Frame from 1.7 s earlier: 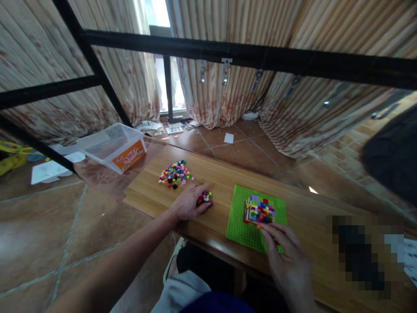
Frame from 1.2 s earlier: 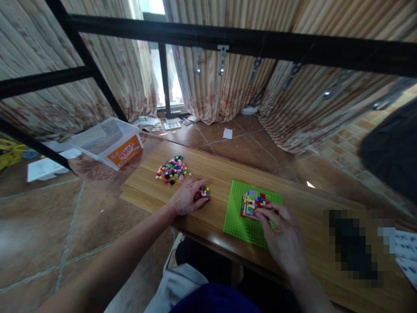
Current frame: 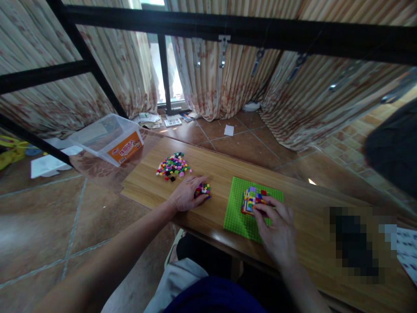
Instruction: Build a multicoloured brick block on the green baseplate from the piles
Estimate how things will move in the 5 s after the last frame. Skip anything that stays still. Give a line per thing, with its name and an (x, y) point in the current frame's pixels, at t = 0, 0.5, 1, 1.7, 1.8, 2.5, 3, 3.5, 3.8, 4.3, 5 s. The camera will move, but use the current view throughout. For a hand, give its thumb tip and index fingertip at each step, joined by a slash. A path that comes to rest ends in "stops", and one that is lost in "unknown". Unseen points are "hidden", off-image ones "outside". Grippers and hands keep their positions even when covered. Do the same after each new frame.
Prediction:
small purple brick: hidden hidden hidden hidden hidden hidden (242, 210) (257, 205) (253, 203) (256, 206) hidden
right hand: (255, 210)/(253, 207) (257, 209)/(253, 208) (257, 218)/(255, 207) (235, 216)/(233, 209) (219, 212)/(217, 207) (209, 200)/(208, 203) (244, 221)/(238, 214) (258, 210)/(254, 206) (255, 209)/(249, 205) (258, 212)/(255, 208) (256, 215)/(254, 207)

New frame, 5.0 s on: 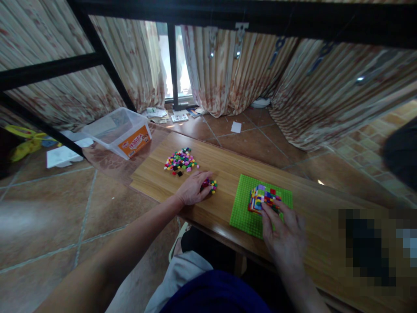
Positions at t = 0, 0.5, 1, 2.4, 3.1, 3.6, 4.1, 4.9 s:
small yellow brick: hidden hidden hidden (234, 208) (288, 221) (278, 214) stops
left hand: (210, 187)/(215, 175) (210, 188)/(215, 176) (205, 181)/(209, 169) stops
right hand: (264, 213)/(262, 205) (265, 213)/(262, 205) (230, 212)/(227, 202) (237, 210)/(234, 206) (290, 222)/(288, 219) (281, 218)/(278, 216) (282, 221)/(276, 215) (278, 218)/(278, 216)

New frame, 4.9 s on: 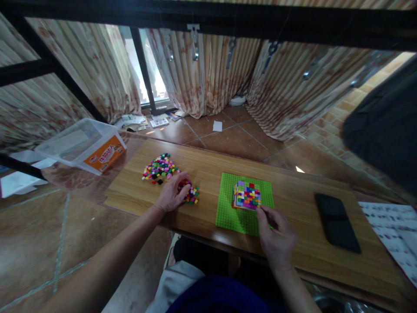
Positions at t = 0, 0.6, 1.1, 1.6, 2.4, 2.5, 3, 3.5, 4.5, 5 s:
small lime green brick: hidden hidden hidden hidden hidden hidden hidden (196, 202) (251, 208) (252, 208)
right hand: (258, 211)/(259, 209) (261, 206)/(263, 207) (259, 206)/(261, 208) (256, 203)/(257, 205) (242, 204)/(241, 179) (241, 204)/(241, 180) (205, 208)/(202, 206) (197, 204)/(196, 206) (253, 211)/(251, 209) (255, 211)/(253, 209)

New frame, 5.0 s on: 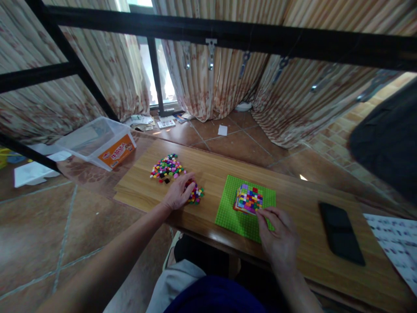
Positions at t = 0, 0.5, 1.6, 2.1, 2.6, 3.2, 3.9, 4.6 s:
small red brick: hidden hidden hidden hidden hidden (219, 222) (255, 209) (252, 209)
left hand: (194, 185)/(196, 176) (194, 185)/(195, 176) (194, 184)/(197, 176) (194, 185)/(197, 177) (193, 184)/(196, 177) (186, 177)/(188, 170) stops
right hand: (259, 215)/(257, 212) (259, 217)/(255, 213) (222, 236)/(219, 232) (202, 211)/(200, 207) (196, 204)/(193, 206) (221, 227)/(216, 223) (256, 214)/(253, 210) (254, 214)/(250, 210)

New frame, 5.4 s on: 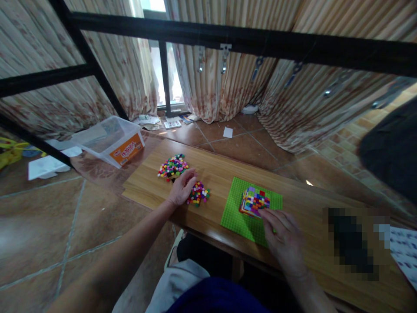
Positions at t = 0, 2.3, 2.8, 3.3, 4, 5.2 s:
small toy brick: hidden hidden (185, 192) (194, 191) (260, 205) hidden
left hand: (195, 178)/(196, 171) (177, 193)/(182, 186) (184, 196)/(189, 195) (196, 194)/(200, 188) (256, 214)/(262, 205) (255, 214)/(257, 212)

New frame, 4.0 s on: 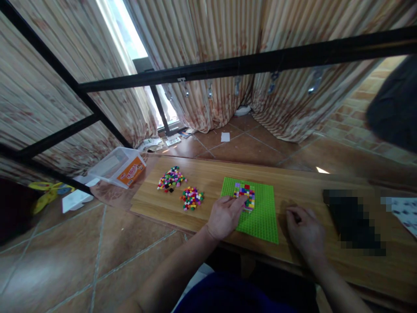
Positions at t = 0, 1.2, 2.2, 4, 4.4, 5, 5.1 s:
small pink brick: hidden hidden hidden (188, 208) (203, 208) (235, 204) (237, 205)
left hand: (244, 208)/(248, 198) (242, 207)/(245, 206) (242, 207)/(247, 207) (186, 210)/(189, 208) (204, 207)/(203, 205) (234, 205)/(239, 205) (236, 205)/(241, 205)

